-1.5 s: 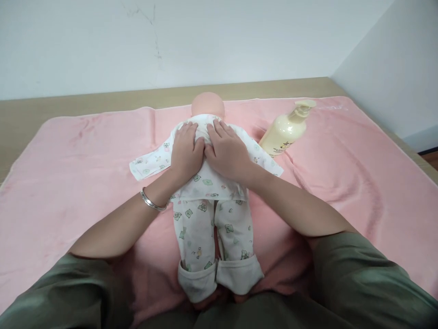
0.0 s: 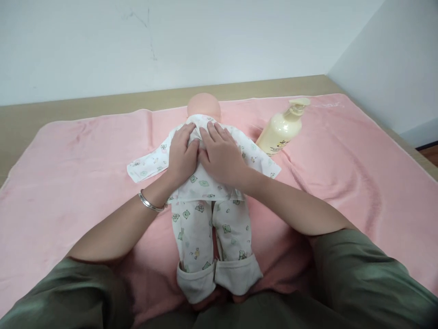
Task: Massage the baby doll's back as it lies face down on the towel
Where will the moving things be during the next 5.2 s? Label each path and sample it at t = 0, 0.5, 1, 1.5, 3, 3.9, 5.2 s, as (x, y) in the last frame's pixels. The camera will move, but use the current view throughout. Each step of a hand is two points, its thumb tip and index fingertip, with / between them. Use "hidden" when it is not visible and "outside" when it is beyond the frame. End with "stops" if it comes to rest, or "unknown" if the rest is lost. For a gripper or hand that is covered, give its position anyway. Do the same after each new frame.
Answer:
right hand: (202, 145)/(200, 125) (205, 140)/(198, 124) (205, 141)/(198, 124) (204, 139)/(199, 123) (207, 136)/(205, 123) (210, 138)/(209, 126) (206, 139)/(205, 119)

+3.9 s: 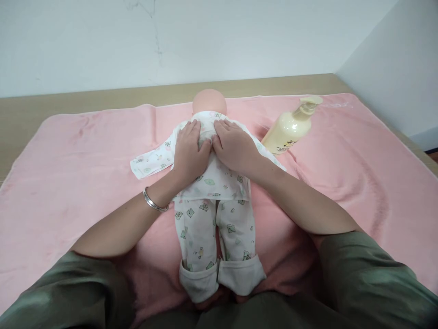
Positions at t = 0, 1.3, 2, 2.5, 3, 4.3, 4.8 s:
left hand: (206, 139)/(204, 122) (203, 136)/(199, 122) (204, 136)/(199, 121) (203, 137)/(199, 121) (203, 136)/(201, 121) (202, 136)/(202, 121) (198, 135)/(203, 122)

